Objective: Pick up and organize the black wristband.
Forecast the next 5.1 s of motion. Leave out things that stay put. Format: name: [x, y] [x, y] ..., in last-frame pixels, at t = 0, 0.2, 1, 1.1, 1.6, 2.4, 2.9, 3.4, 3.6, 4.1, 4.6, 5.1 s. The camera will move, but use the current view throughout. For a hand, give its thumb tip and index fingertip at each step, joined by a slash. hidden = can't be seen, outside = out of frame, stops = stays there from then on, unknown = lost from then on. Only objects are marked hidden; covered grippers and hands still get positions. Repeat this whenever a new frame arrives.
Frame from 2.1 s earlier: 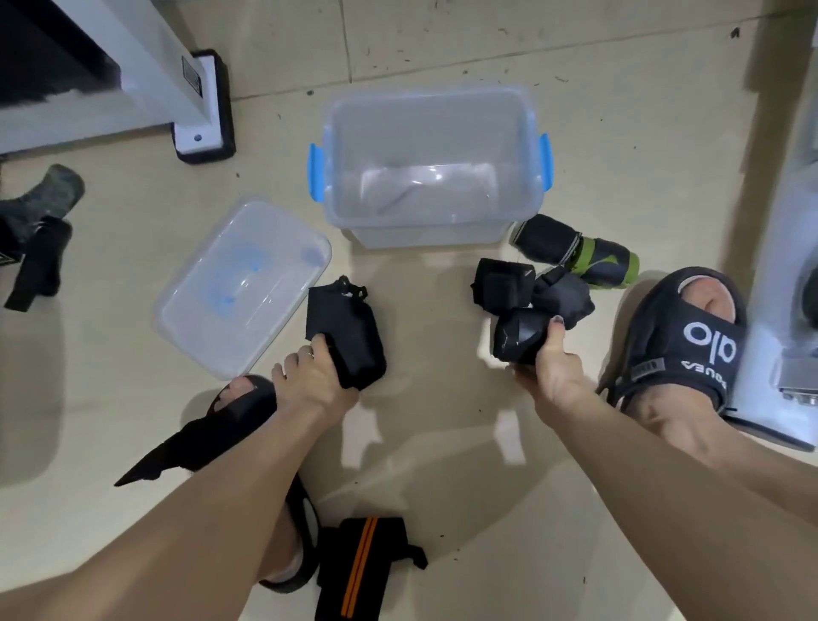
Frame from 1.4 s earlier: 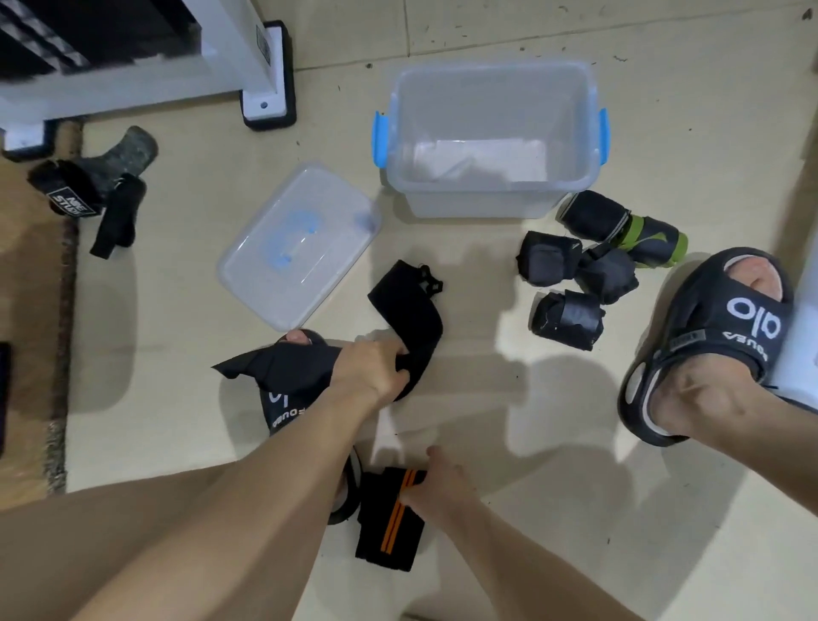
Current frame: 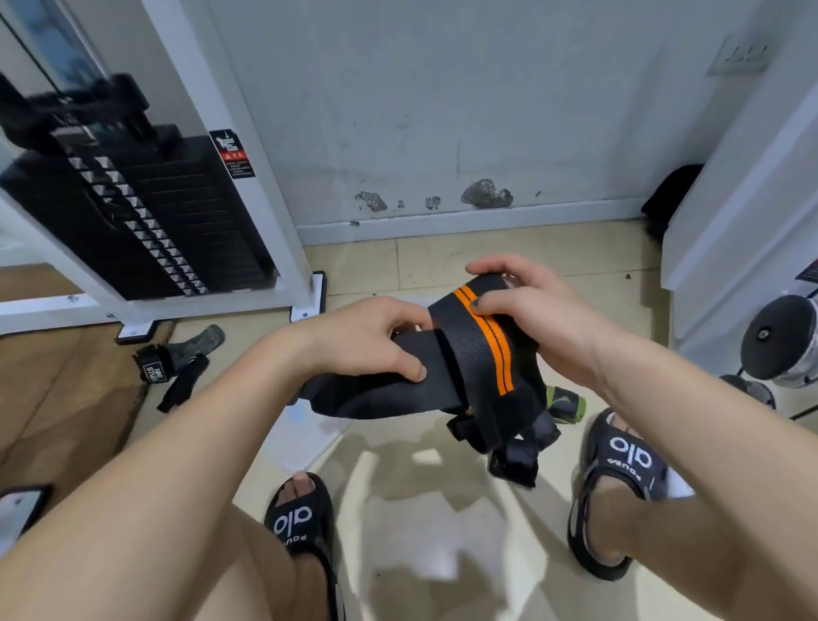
plain black wrist wrap: [403, 382] [397, 364] [337, 349] [430, 409] [498, 363] [505, 456] [488, 393] [502, 373] [498, 383] [515, 401] [517, 388] [516, 311]
black wrist wrap with orange stripes: [489, 352] [469, 351] [396, 317] [393, 313] [378, 299] [342, 338] [388, 337] [419, 366] [417, 341] [401, 293] [428, 329] [443, 294]
left hand: [429, 374]/[439, 353] [422, 349]/[449, 320] [394, 238]/[401, 257] [387, 230]/[399, 251] [370, 230]/[367, 248] [340, 202]/[339, 219] [350, 279]/[319, 222] [435, 305]/[430, 301] [409, 287]/[416, 283] [308, 213]/[315, 201] [413, 265]/[421, 251] [477, 375]/[466, 289]
right hand: [474, 308]/[462, 271] [453, 322]/[434, 280] [447, 289]/[417, 300] [440, 309]/[425, 301] [472, 296]/[461, 279] [409, 397]/[402, 394] [462, 306]/[459, 317] [449, 281]/[440, 270] [431, 284]/[473, 246] [431, 312]/[433, 323] [435, 296]/[436, 289] [484, 229]/[485, 213]

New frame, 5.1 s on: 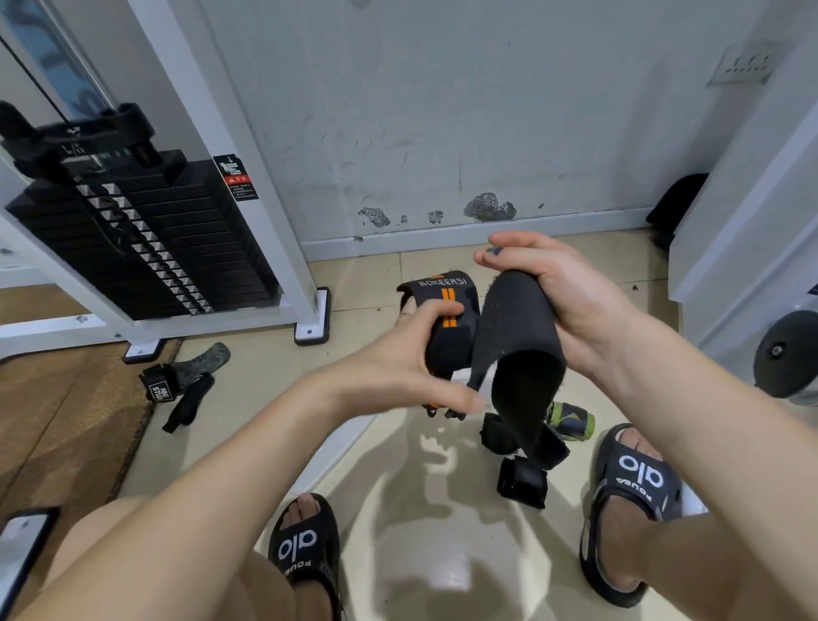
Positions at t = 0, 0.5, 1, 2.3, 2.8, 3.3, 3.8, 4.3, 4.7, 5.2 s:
plain black wrist wrap: [519, 339] [527, 333] [488, 379] [483, 333] [468, 375] [459, 376] [476, 384] [461, 387] [459, 379] [430, 390]
black wrist wrap with orange stripes: [445, 320] [410, 332] [403, 372] [388, 376] [416, 278] [392, 346] [391, 347] [413, 305] [385, 374] [430, 277]
left hand: [480, 407]/[468, 315] [440, 350]/[429, 328] [407, 313]/[422, 334] [409, 362]/[404, 336] [364, 278]/[402, 275] [390, 279]/[411, 281] [391, 311]/[407, 290] [402, 310]/[398, 309] [408, 282]/[403, 307] [408, 265]/[414, 287]
right hand: [484, 257]/[485, 240] [505, 246]/[504, 234] [456, 302]/[438, 330] [477, 317]/[465, 308] [467, 363]/[443, 349] [433, 328]/[418, 340] [436, 327]/[430, 339] [428, 348]/[433, 357] [433, 341]/[431, 349] [446, 302]/[397, 332]

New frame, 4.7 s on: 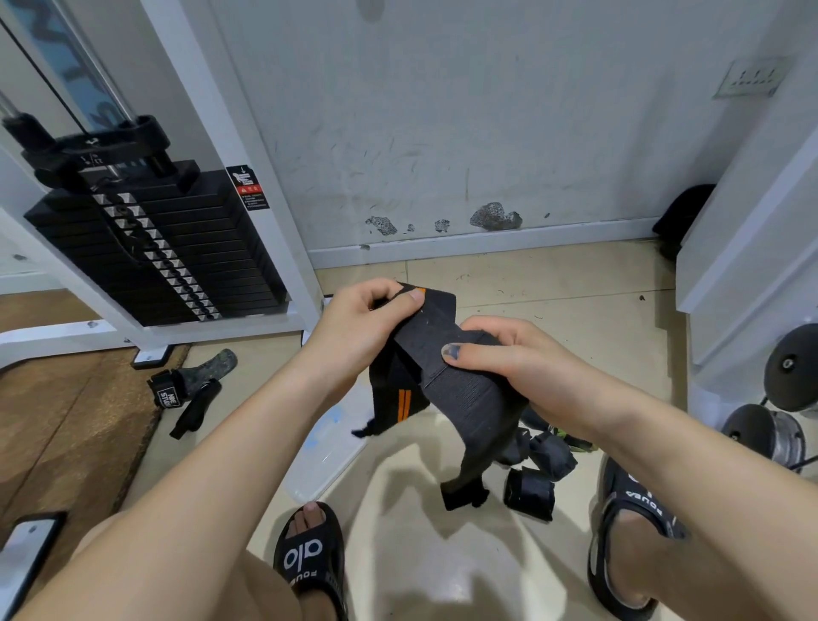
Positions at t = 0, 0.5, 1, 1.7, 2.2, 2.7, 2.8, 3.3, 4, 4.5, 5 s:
plain black wrist wrap: [470, 391] [442, 401] [437, 417] [450, 411] [453, 351] [462, 402] [461, 402] [456, 352] [458, 403] [447, 374] [439, 378]
black wrist wrap with orange stripes: [396, 384] [442, 289] [448, 279] [433, 268] [399, 316] [450, 244] [453, 241] [450, 239] [446, 245] [428, 269] [445, 267]
left hand: [419, 293]/[415, 318] [420, 277]/[427, 298] [429, 279]/[430, 297] [400, 269]/[418, 254] [399, 274]/[409, 251] [414, 270]/[440, 248] [410, 268]/[439, 247] [417, 260]/[438, 245] [425, 272]/[430, 249] [405, 258]/[408, 241] [424, 265]/[421, 245]
right hand: [445, 352]/[442, 360] [458, 314]/[410, 344] [427, 336]/[380, 347] [420, 357]/[463, 366] [453, 307]/[434, 292] [454, 293]/[442, 319] [454, 291]/[437, 312] [456, 291]/[439, 306] [439, 298]/[459, 342] [432, 320]/[446, 315] [433, 315]/[437, 315]

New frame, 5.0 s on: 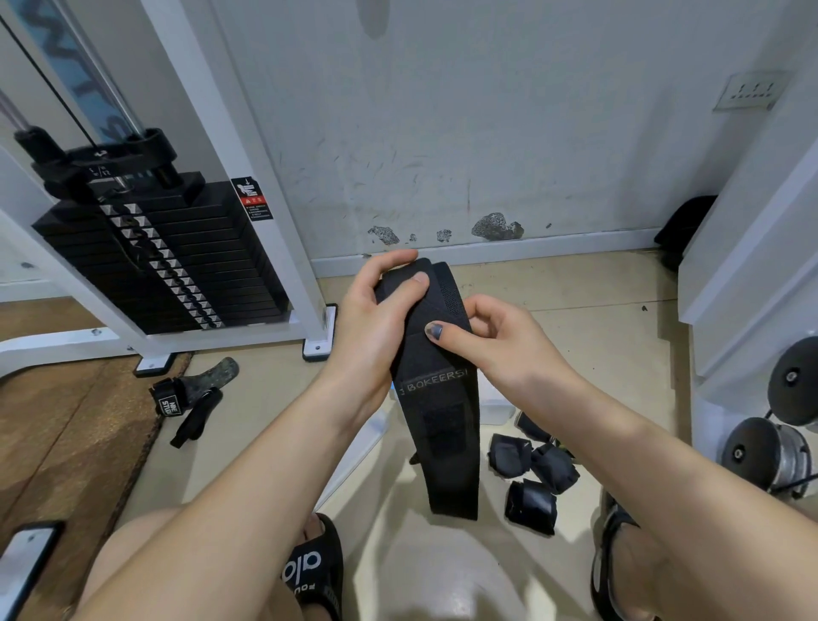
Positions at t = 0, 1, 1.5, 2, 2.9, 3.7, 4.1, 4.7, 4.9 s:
plain black wrist wrap: [438, 391] [423, 400] [427, 398] [436, 420] [436, 400] [434, 377] [452, 366] [443, 362] [436, 370]
black wrist wrap with orange stripes: [445, 279] [391, 454] [387, 435] [395, 459] [416, 521] [388, 477] [443, 462] [479, 468] [421, 493]
left hand: [423, 278]/[421, 257] [387, 289]/[405, 285] [409, 299]/[397, 274] [415, 313]/[411, 290] [415, 314]/[417, 289] [416, 324]/[415, 294] [417, 335]/[417, 291] [412, 300]/[408, 318] [419, 295]/[404, 325]
right hand: [433, 327]/[436, 327] [417, 359]/[405, 347] [416, 361]/[406, 345] [419, 346]/[407, 338] [434, 343]/[431, 328] [456, 338]/[449, 293] [458, 326]/[452, 286] [456, 302]/[453, 282] [458, 294]/[458, 292]

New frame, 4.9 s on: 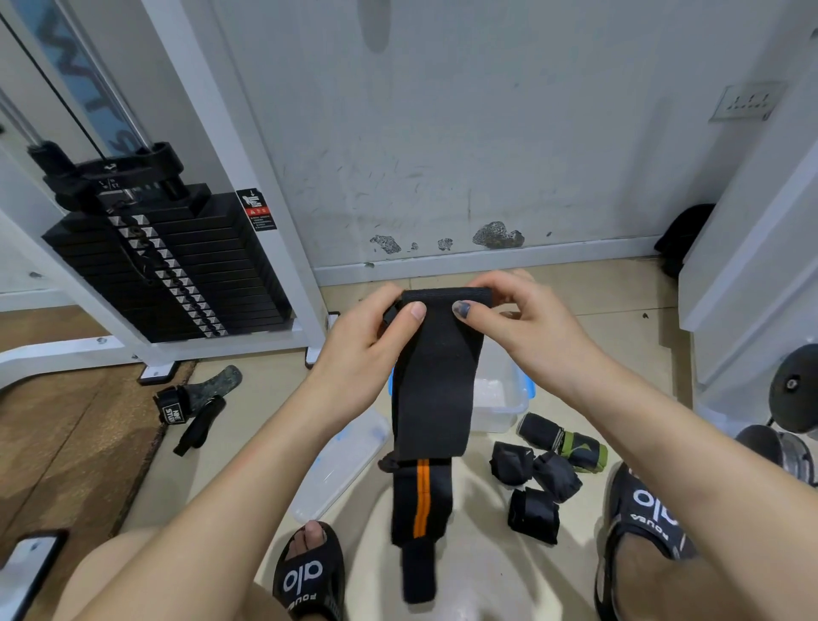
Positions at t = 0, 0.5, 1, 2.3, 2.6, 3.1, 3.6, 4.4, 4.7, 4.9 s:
plain black wrist wrap: [436, 378] [462, 370] [460, 365] [440, 388] [437, 386] [443, 392] [452, 385] [441, 380] [449, 384] [458, 384]
black wrist wrap with orange stripes: [422, 499] [473, 500] [455, 489] [437, 524] [416, 499] [436, 498] [460, 496] [411, 493] [448, 491] [478, 504]
left hand: [419, 304]/[404, 334] [409, 305]/[407, 302] [406, 282]/[411, 294] [420, 316]/[432, 311] [423, 324]/[434, 315] [428, 332]/[440, 322] [424, 338]/[439, 309] [434, 319]/[440, 303] stops
right hand: [457, 303]/[457, 301] [468, 293]/[458, 294] [473, 291]/[458, 290] [448, 306]/[436, 308] [446, 298]/[440, 319] [447, 329]/[443, 313] [450, 329]/[444, 309] [448, 311]/[440, 306] [448, 305]/[441, 305] [449, 310]/[448, 299]

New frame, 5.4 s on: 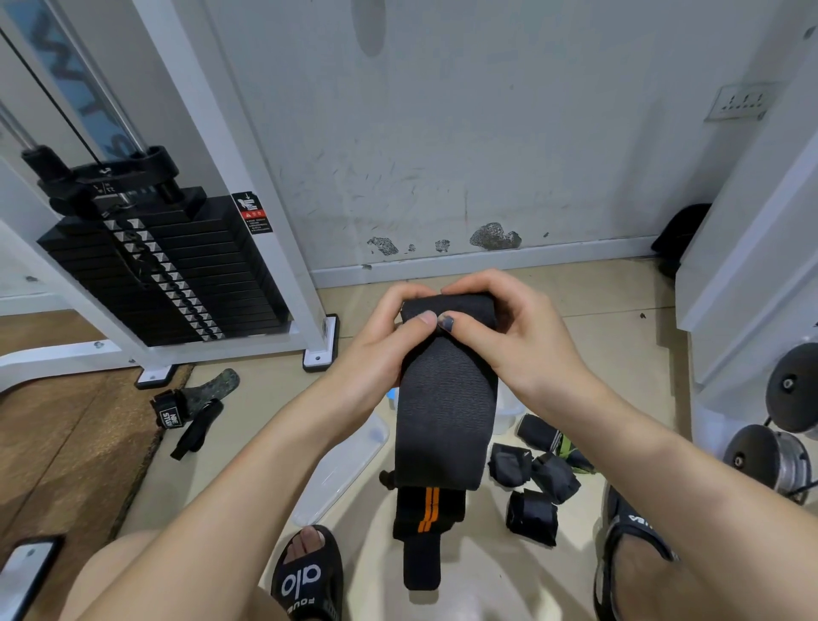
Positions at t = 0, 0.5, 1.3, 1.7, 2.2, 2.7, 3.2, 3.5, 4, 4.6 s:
plain black wrist wrap: [446, 388] [440, 378] [428, 370] [439, 372] [439, 367] [442, 360] [438, 359] [443, 352] [419, 343] [435, 365]
black wrist wrap with orange stripes: [428, 512] [422, 486] [385, 476] [431, 484] [413, 479] [447, 454] [421, 501] [473, 438] [415, 468] [414, 483]
left hand: [436, 311]/[446, 300] [427, 323]/[433, 302] [423, 312]/[429, 294] [432, 334]/[438, 303] [434, 301]/[435, 307] [430, 286]/[436, 307] [437, 312]/[424, 295] [432, 288]/[428, 298] [400, 280]/[396, 274] [428, 312]/[422, 313]
right hand: [444, 320]/[443, 299] [453, 292]/[439, 309] [443, 332]/[440, 293] [446, 296]/[440, 313] [444, 306]/[443, 299] [439, 325]/[442, 298] [449, 291]/[432, 302] [449, 298]/[440, 300] [503, 255]/[480, 267] [440, 293]/[430, 307]

